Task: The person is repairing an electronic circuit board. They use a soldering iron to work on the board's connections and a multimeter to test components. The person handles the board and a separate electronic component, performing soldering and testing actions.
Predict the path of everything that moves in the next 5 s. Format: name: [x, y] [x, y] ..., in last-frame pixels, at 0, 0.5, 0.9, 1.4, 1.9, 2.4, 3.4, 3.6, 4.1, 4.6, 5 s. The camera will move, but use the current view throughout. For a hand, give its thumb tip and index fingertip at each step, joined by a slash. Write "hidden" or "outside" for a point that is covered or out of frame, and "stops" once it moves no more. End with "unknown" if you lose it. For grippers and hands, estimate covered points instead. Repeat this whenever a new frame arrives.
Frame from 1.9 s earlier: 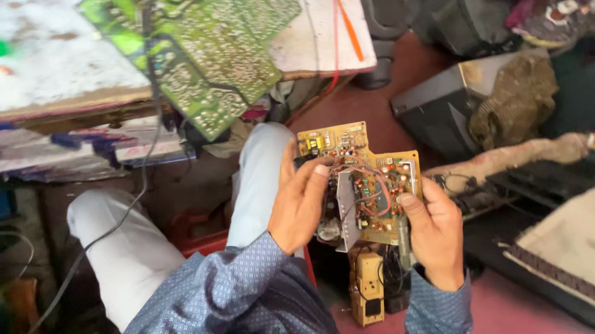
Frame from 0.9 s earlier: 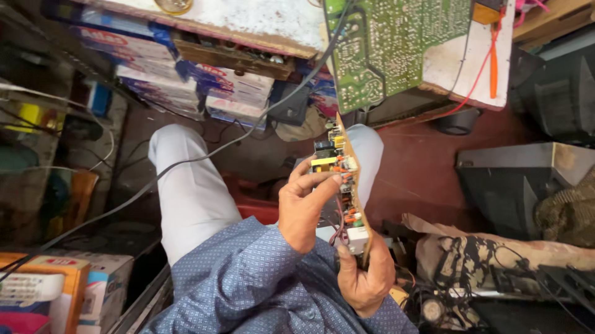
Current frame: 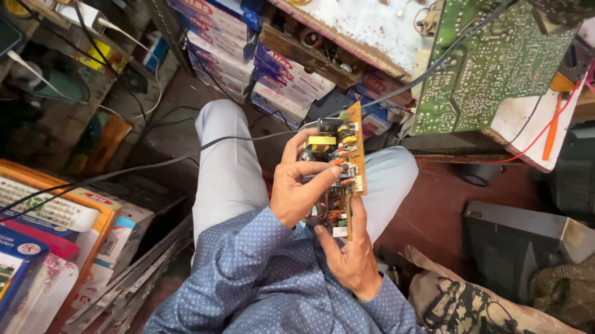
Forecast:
small green and tan circuit board: [342, 172] [287, 155] [250, 176] [277, 161] [274, 175] [198, 171] [198, 124] [210, 138] [229, 152] [229, 138] [232, 134]
yellow soldering iron: hidden hidden hidden hidden hidden outside [380, 57] [460, 116] [385, 45] [333, 111] [316, 111]
left hand: [336, 175]/[337, 166] [256, 151]/[273, 137] [209, 161]/[230, 147] [264, 160]/[262, 136] [253, 166]/[254, 138] [175, 146]/[177, 124] [180, 110]/[171, 84] [180, 122]/[185, 101] [201, 122]/[210, 107] [209, 113]/[222, 96] [208, 104]/[215, 84]
right hand: [319, 227]/[355, 188] [243, 239]/[246, 182] [240, 205]/[243, 147] [291, 173]/[281, 151] [278, 142]/[275, 116] outside [495, 167]/[482, 184] [406, 84]/[404, 96] [371, 34]/[371, 33] [360, 108]/[346, 100] [341, 111]/[328, 109]

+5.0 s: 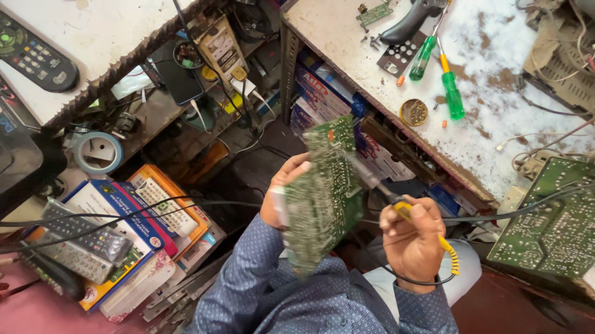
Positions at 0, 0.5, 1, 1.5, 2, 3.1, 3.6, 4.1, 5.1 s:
small green and tan circuit board: [321, 195] [343, 176] [328, 199] [323, 242] [324, 244] [329, 248] [328, 252] stops
yellow soldering iron: [402, 206] [434, 222] [417, 234] [405, 248] [401, 251] [395, 254] [395, 258] stops
left hand: [311, 167]/[321, 153] [340, 173]/[341, 151] [313, 175]/[324, 160] [316, 209]/[333, 194] [315, 209]/[335, 195] [326, 212]/[343, 196] [328, 216]/[343, 200] [326, 216]/[341, 204] [326, 214]/[341, 205]
right hand: [421, 210]/[409, 204] [452, 220]/[437, 218] [437, 238]/[424, 229] [428, 252]/[414, 243] [423, 256]/[412, 251] [407, 256]/[399, 251] [409, 263]/[401, 255] [413, 264]/[400, 261] [404, 264]/[397, 257]

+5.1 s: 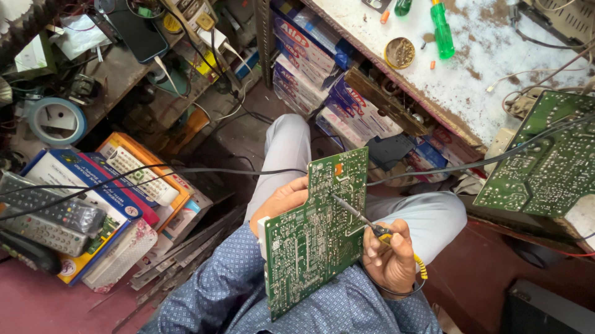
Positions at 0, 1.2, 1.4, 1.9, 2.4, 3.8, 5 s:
small green and tan circuit board: [316, 232] [274, 201] [222, 193] [225, 172] [497, 294] hidden outside
yellow soldering iron: [384, 235] [413, 129] outside outside stops
tiny orange capacitor: hidden hidden hidden hidden hidden outside [454, 325]
left hand: [313, 192]/[328, 181] [271, 174]/[283, 164] [222, 157]/[232, 147] [195, 134]/[198, 126] [472, 291]/[481, 277] outside [442, 319]/[455, 307]
right hand: [396, 237]/[389, 230] [439, 140]/[427, 117] outside outside outside outside outside

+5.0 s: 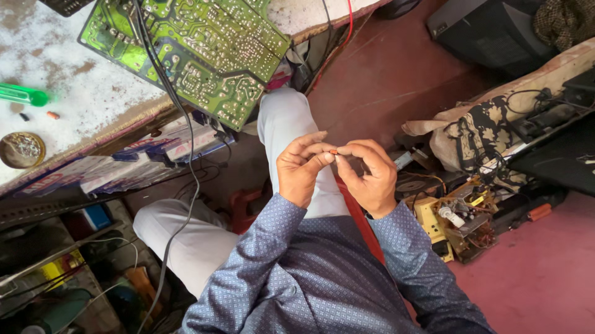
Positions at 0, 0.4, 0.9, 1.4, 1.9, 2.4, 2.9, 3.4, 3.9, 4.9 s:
large dusty TV circuit board with green underside: [191, 51] [191, 51] [191, 51] [191, 51] [191, 51] [191, 51] [191, 51] [191, 51] [223, 40] outside
tiny orange capacitor: [333, 151] [334, 151] [334, 152] [302, 163] [285, 168] [277, 172] hidden hidden hidden hidden
left hand: [329, 156]/[324, 136] [330, 155]/[324, 137] [329, 156]/[325, 140] [298, 167]/[298, 162] [280, 172]/[279, 166] [271, 175]/[270, 169] [265, 173]/[257, 170] [121, 127]/[84, 108] [155, 108]/[153, 81] [241, 146]/[198, 128]
right hand: [339, 157]/[343, 149] [339, 156]/[343, 148] [339, 156]/[343, 147] [308, 166]/[307, 159] [293, 170]/[287, 159] [283, 170]/[279, 164] [310, 115]/[304, 111] outside outside outside

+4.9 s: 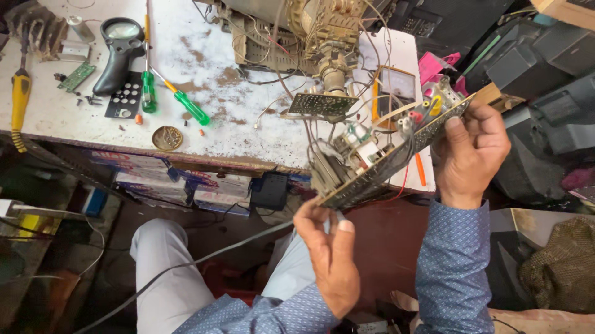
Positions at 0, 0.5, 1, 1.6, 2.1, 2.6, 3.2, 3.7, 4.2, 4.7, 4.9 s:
large dusty TV circuit board with green underside: [390, 153] [387, 136] [387, 158] [342, 170] [332, 172] [310, 179] [310, 171] [309, 165] [313, 164] [310, 167] [313, 173]
small yellow screwdriver: hidden hidden hidden hidden hidden hidden hidden hidden [404, 118] [378, 147] [383, 143]
left hand: [344, 225]/[321, 198] [334, 184]/[325, 184] [334, 190]/[313, 174] [295, 187]/[272, 152] [291, 188]/[276, 152] [272, 193]/[250, 158] [271, 192]/[250, 158] [264, 188]/[259, 155] [284, 215]/[272, 207] [324, 208]/[329, 211] [317, 217]/[320, 216]
right hand: [451, 117]/[463, 105] [445, 98]/[463, 89] [449, 157]/[455, 160] [411, 198]/[415, 203] [397, 216]/[414, 222] [367, 219]/[378, 224] [401, 168]/[395, 159] [313, 104]/[312, 100] [411, 111]/[408, 117] [379, 145]/[393, 149] [394, 143]/[396, 146]

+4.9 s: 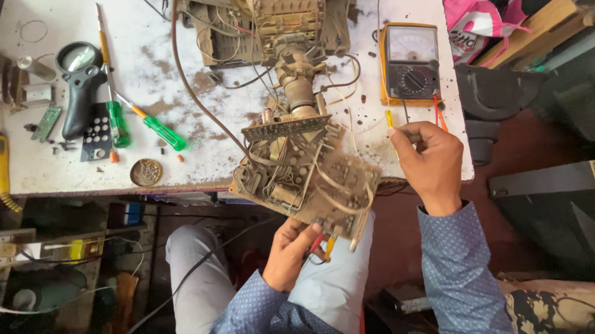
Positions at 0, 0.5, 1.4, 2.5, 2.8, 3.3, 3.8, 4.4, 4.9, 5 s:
large dusty TV circuit board with green underside: [305, 178] [314, 182] [312, 172] [305, 210] [301, 207] [300, 205] [296, 209] [297, 211] [299, 202] [297, 201]
left hand: [315, 228]/[320, 224] [319, 238]/[323, 231] [331, 214]/[337, 210] [281, 253]/[291, 246] [272, 253]/[279, 251] [278, 259]/[285, 250] [270, 273]/[273, 250] [269, 269]/[273, 238] [269, 259]/[276, 224] [268, 258]/[272, 223]
right hand: [394, 132]/[398, 134] [366, 126]/[372, 123] [370, 157]/[370, 151] [392, 167]/[396, 163] [391, 203]/[384, 199] [391, 194]/[389, 185] [396, 190]/[389, 181] [404, 207]/[393, 198] [386, 207]/[373, 191] [386, 205]/[371, 191]

